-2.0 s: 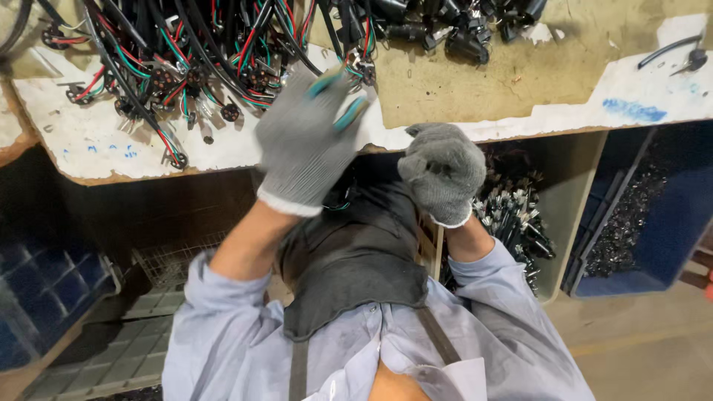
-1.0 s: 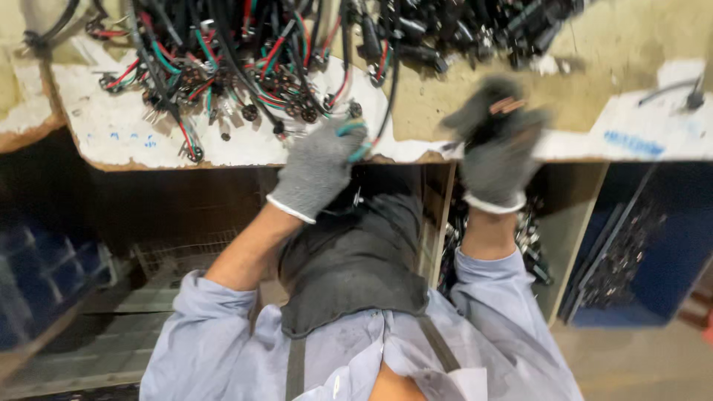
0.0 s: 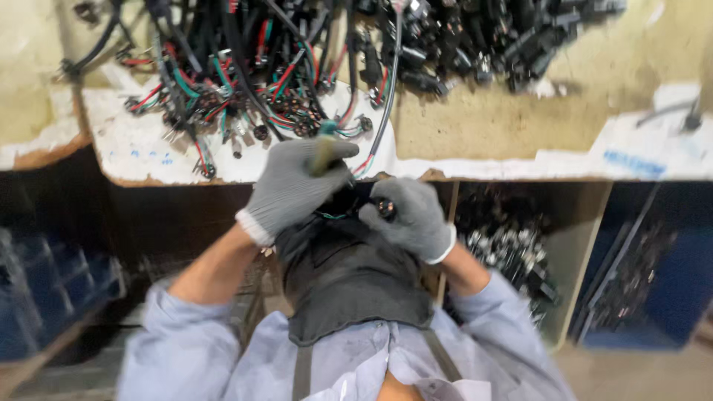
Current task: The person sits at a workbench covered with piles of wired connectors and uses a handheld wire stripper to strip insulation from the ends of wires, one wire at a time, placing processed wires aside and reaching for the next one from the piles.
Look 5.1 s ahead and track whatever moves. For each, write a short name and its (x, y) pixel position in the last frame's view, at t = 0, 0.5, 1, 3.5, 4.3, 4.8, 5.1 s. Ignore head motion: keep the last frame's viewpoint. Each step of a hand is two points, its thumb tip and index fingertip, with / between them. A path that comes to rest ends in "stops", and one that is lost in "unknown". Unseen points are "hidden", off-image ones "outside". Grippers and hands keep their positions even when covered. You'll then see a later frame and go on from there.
teal and yellow handled pliers: (324, 148) (258, 202) (379, 220) (288, 155) (349, 140) (333, 178) (197, 215)
black cable with red and green wires: (392, 95) (390, 133) (281, 186) hidden hidden hidden hidden
black cable with red and green wires: hidden hidden hidden hidden (342, 84) (370, 130) (375, 132)
black cylindrical switch housing: hidden hidden hidden hidden (397, 182) (378, 210) (375, 212)
left hand: (348, 175)/(356, 155) (330, 236)/(323, 201) (393, 247)/(393, 225) (315, 173)/(314, 155) (336, 157)/(350, 140) (357, 202)/(363, 176) (303, 235)/(292, 197)
right hand: (362, 215)/(375, 196) (355, 231)/(370, 202) (360, 272)/(350, 239) (394, 20)/(395, 50) (366, 182)/(388, 173) (358, 228)/(362, 182) (350, 231)/(364, 201)

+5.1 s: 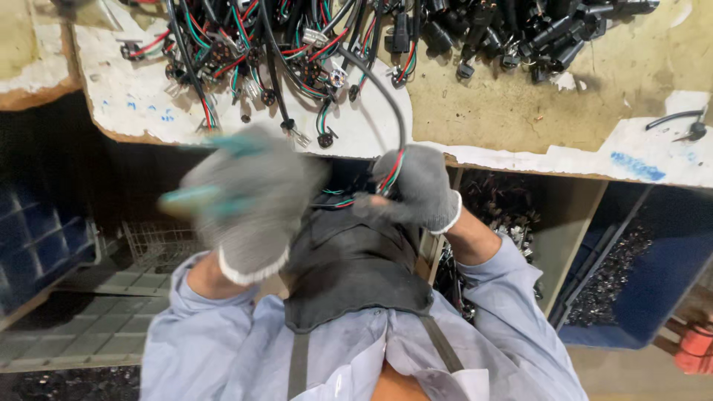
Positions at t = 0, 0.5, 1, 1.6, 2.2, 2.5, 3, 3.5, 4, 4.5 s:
teal and yellow handled pliers: (214, 175) (375, 197) (333, 125) (355, 132) (325, 148) (341, 171) (387, 263) (347, 125) (367, 111) (356, 164)
black cable with red and green wires: hidden hidden (351, 71) (359, 59) (353, 97) (366, 99) (304, 172) hidden hidden hidden
black cylindrical switch housing: hidden hidden hidden (480, 113) (394, 185) (386, 192) hidden hidden hidden hidden
black cable with red and green wires: hidden hidden hidden hidden hidden hidden hidden (372, 58) (377, 56) (384, 88)
black cylindrical switch housing: hidden hidden hidden hidden hidden hidden hidden hidden (496, 84) (393, 183)
left hand: (324, 207)/(317, 166) (378, 227)/(385, 209) (345, 142)/(345, 133) (360, 146)/(361, 130) (361, 173)/(366, 150) (350, 182)/(358, 159) (400, 287)/(417, 254) (356, 137)/(356, 130) (371, 130)/(370, 106) (359, 187)/(364, 160)
right hand: (359, 210)/(375, 180) (356, 247)/(358, 228) (421, 53)/(444, 39) (483, 109)/(474, 87) (369, 199)/(382, 168) (362, 213)/(371, 170) (356, 251)/(347, 222) (458, 34)/(468, 2) (502, 88)/(481, 71) (370, 206)/(375, 159)

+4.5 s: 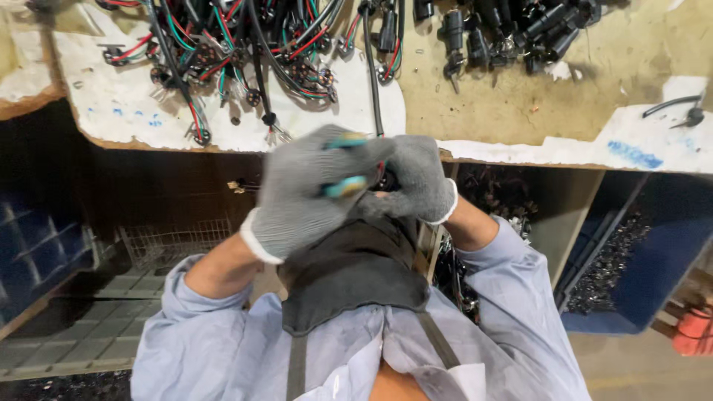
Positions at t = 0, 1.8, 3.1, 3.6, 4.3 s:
teal and yellow handled pliers: (346, 164) (334, 113) (348, 181) (397, 312) (336, 110)
black cable with red and green wires: hidden (342, 60) (380, 84) (318, 161) hidden
left hand: (351, 187)/(355, 159) (352, 124)/(335, 116) (373, 206)/(365, 170) (412, 313)/(421, 292) (343, 114)/(340, 101)

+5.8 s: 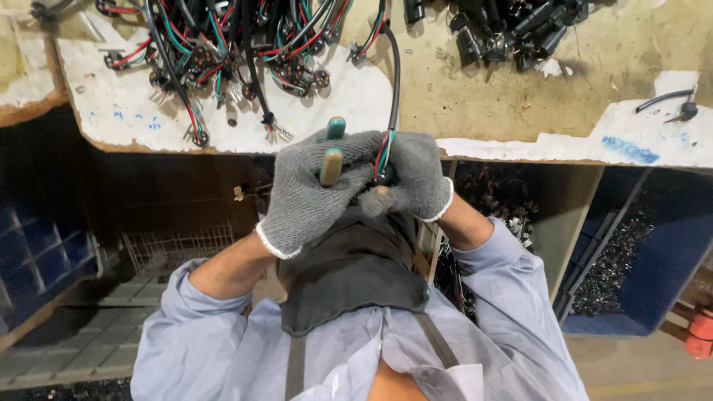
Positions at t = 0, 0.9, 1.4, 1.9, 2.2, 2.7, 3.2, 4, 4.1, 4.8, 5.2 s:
teal and yellow handled pliers: (333, 150) (355, 354) (280, 53) (328, 107) (326, 107) (314, 129) (328, 128) (370, 282) (384, 314) (393, 352) (249, 281)
black cable with red and green wires: (397, 84) (320, 164) hidden hidden hidden hidden hidden hidden hidden hidden hidden
black cable with red and green wires: hidden hidden hidden (351, 34) (350, 30) (379, 61) (387, 71) (346, 145) (337, 158) (338, 140) (339, 113)
black cylindrical switch housing: hidden hidden hidden (479, 34) (431, 117) (370, 167) (374, 168) hidden hidden hidden hidden
left hand: (368, 171)/(373, 142) (375, 332)/(391, 321) (314, 74)/(306, 66) (342, 128)/(337, 116) (341, 131)/(336, 110) (350, 157)/(355, 133) (362, 156)/(367, 129) (373, 299)/(393, 279) (381, 305)/(406, 287) (383, 312)/(417, 296) (319, 277)/(359, 248)
right hand: (366, 205)/(364, 147) (344, 231)/(346, 215) (379, 36)/(418, 22) (455, 40)/(469, 18) (428, 106)/(415, 107) (349, 199)/(362, 149) (356, 189)/(367, 149) (359, 216)/(360, 206) (357, 229)/(359, 219) (327, 212)/(342, 196) (340, 206)/(338, 181)

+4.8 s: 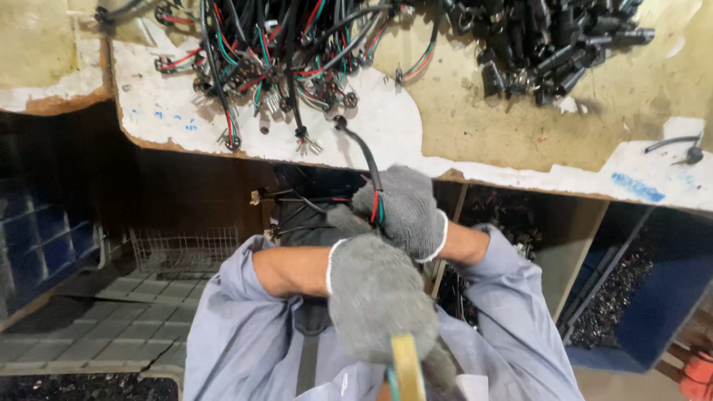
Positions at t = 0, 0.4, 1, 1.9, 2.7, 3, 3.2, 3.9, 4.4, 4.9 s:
teal and yellow handled pliers: (403, 370) (274, 286) (268, 35) (325, 81) (360, 113) (341, 106) (339, 162) (216, 133) (305, 76) outside
black cable with red and green wires: (369, 158) (376, 135) (335, 195) (330, 211) stops
black cable with red and green wires: hidden hidden hidden (384, 68) (389, 49) (393, 42) (389, 94) (387, 96) (454, 25) (449, 62)
black cylindrical switch housing: hidden hidden hidden hidden (515, 118) (432, 177) (405, 184) (385, 185) (478, 89) hidden
left hand: (395, 328)/(429, 316) (342, 288)/(382, 263) (313, 79)/(285, 54) (352, 97)/(354, 81) (379, 139)/(362, 123) (364, 126)/(362, 114) (371, 181)/(372, 154) (296, 141)/(294, 121) (347, 69)/(324, 40) outside
right hand: (347, 225)/(363, 212) (360, 221)/(362, 196) (367, 256)/(358, 237) (421, 212)/(421, 204) (534, 118)/(505, 107) (404, 174)/(426, 161) (382, 205)/(402, 171) (361, 198)/(376, 177) (449, 107)/(446, 102) (472, 136)/(464, 140)

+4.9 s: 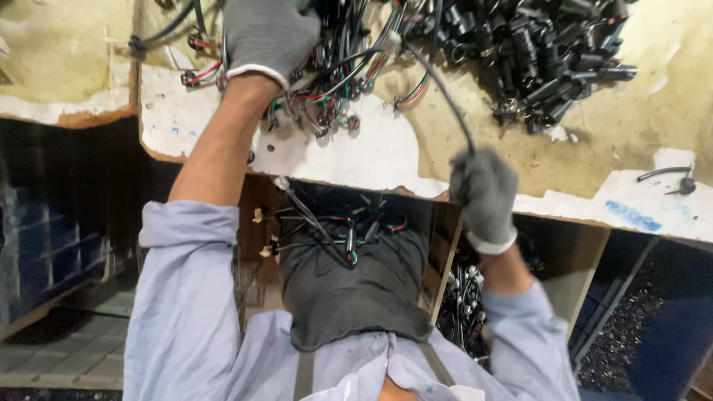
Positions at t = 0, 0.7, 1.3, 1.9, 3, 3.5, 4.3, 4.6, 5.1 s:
teal and yellow handled pliers: (305, 7) (361, 6) (302, 137) (243, 128) (350, 158) (316, 143) (350, 182) (305, 241) (301, 103)
black cable with red and green wires: (443, 95) (414, 118) (435, 122) (320, 267) hidden hidden hidden hidden hidden
black cable with red and green wires: hidden hidden hidden hidden (336, 74) (330, 66) (346, 101) (330, 134) (422, 121)
black cylindrical switch housing: hidden hidden hidden hidden hidden (426, 176) (384, 198) (406, 195) (449, 188)
left hand: (314, 2)/outside (383, 9)/(367, 5) (336, 144)/(321, 145) (272, 127)/(273, 128) (357, 166)/(351, 159) (341, 159)/(340, 134) (361, 192)/(368, 173) (359, 271)/(371, 246) (328, 123)/(302, 90)
right hand: (465, 162)/(458, 165) (431, 163)/(426, 158) (457, 176)/(443, 175) (360, 275)/(342, 248) (476, 58)/(507, 30) (400, 173)/(418, 162) (362, 214)/(374, 189) (350, 242)/(357, 226) (428, 191)/(424, 170)

